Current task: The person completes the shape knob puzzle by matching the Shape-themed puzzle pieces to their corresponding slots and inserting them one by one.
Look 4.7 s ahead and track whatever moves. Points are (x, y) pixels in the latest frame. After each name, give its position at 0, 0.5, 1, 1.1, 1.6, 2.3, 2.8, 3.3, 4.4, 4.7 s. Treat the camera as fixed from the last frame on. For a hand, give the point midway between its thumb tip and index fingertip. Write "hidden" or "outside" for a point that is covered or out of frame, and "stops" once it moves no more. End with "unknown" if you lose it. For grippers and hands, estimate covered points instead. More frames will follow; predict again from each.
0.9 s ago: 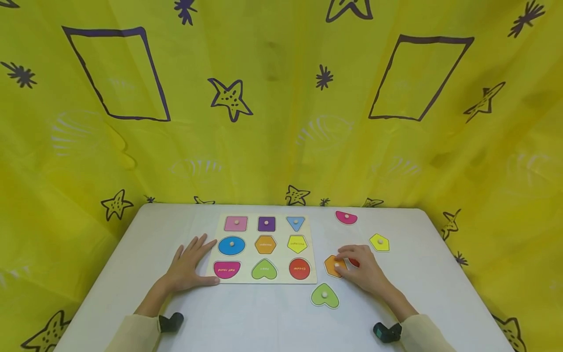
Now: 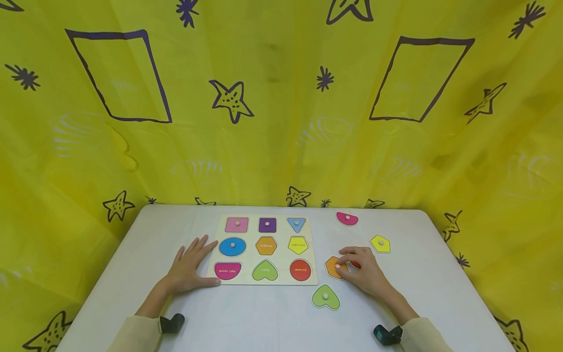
orange hexagon puzzle piece: (337, 267) (337, 266) (336, 257) (335, 254) (324, 245) (294, 238) (274, 240) (268, 242) stops
right hand: (341, 269) (340, 269) (340, 258) (340, 255) (330, 246) (298, 239) (279, 241) (273, 243) stops

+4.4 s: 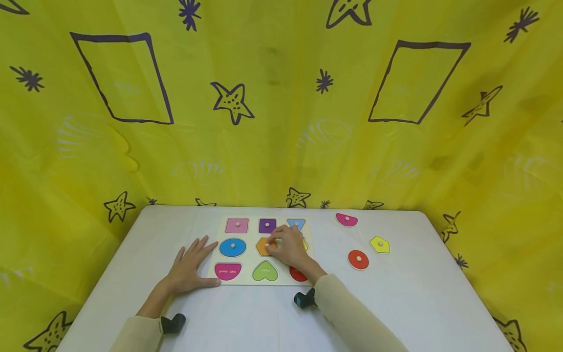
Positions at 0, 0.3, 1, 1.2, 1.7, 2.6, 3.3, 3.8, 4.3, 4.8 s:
right hand: (270, 247) (270, 247) (271, 244) (279, 240) (313, 231) (377, 229) (383, 237) (383, 244) stops

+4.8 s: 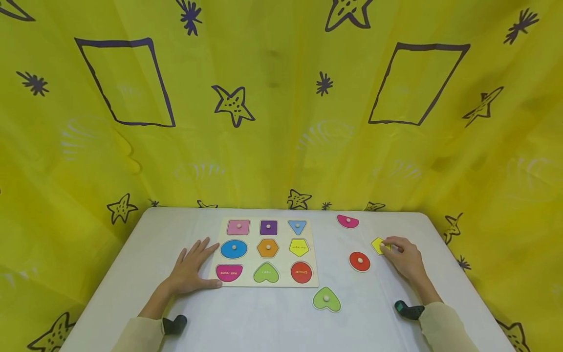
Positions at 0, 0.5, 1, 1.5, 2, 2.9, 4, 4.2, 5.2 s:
yellow pentagon puzzle piece: (380, 245) (380, 246) (379, 245) (369, 235) (348, 230) (310, 236) (300, 245) stops
right hand: (388, 246) (388, 247) (386, 245) (375, 235) (354, 230) (313, 236) (303, 247) stops

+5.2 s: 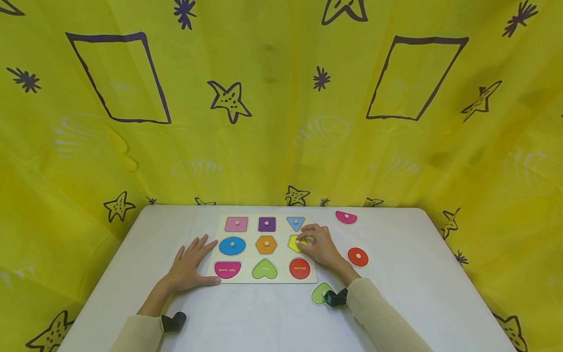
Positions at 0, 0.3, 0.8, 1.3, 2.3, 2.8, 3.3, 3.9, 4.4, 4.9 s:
pink semicircle puzzle piece: (346, 218) (346, 218) (346, 218) (346, 218) (346, 218) (346, 218) (346, 218) (343, 218) (331, 217) (305, 216)
right hand: (301, 244) (301, 244) (310, 242) (331, 224) (352, 218) (351, 219) (351, 218) (349, 217) (336, 216) (310, 216)

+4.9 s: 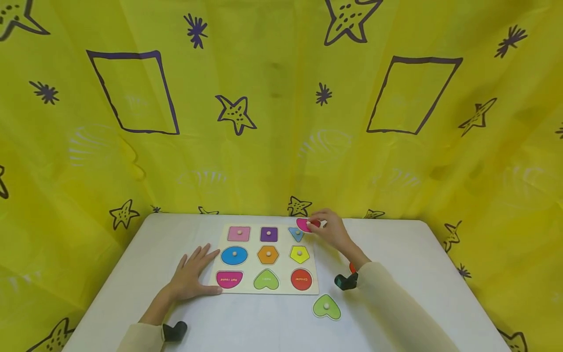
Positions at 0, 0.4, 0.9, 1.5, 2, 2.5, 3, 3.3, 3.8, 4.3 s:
pink semicircle puzzle piece: (307, 225) (279, 231) (246, 246) (229, 268) (230, 276) stops
right hand: (312, 225) (284, 232) (250, 246) (233, 267) (231, 275) (231, 277) (231, 277) (231, 277) (235, 275) (266, 273)

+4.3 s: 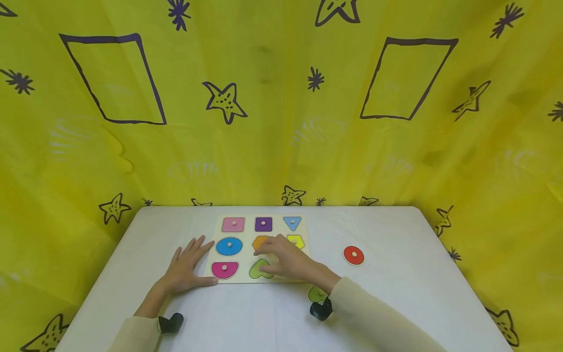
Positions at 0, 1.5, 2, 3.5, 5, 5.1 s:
green heart puzzle piece: (318, 295) (321, 293) (322, 293) (297, 262) (261, 265) (261, 265)
right hand: (261, 264) (324, 294) (324, 295) (301, 264) (266, 267) (265, 267)

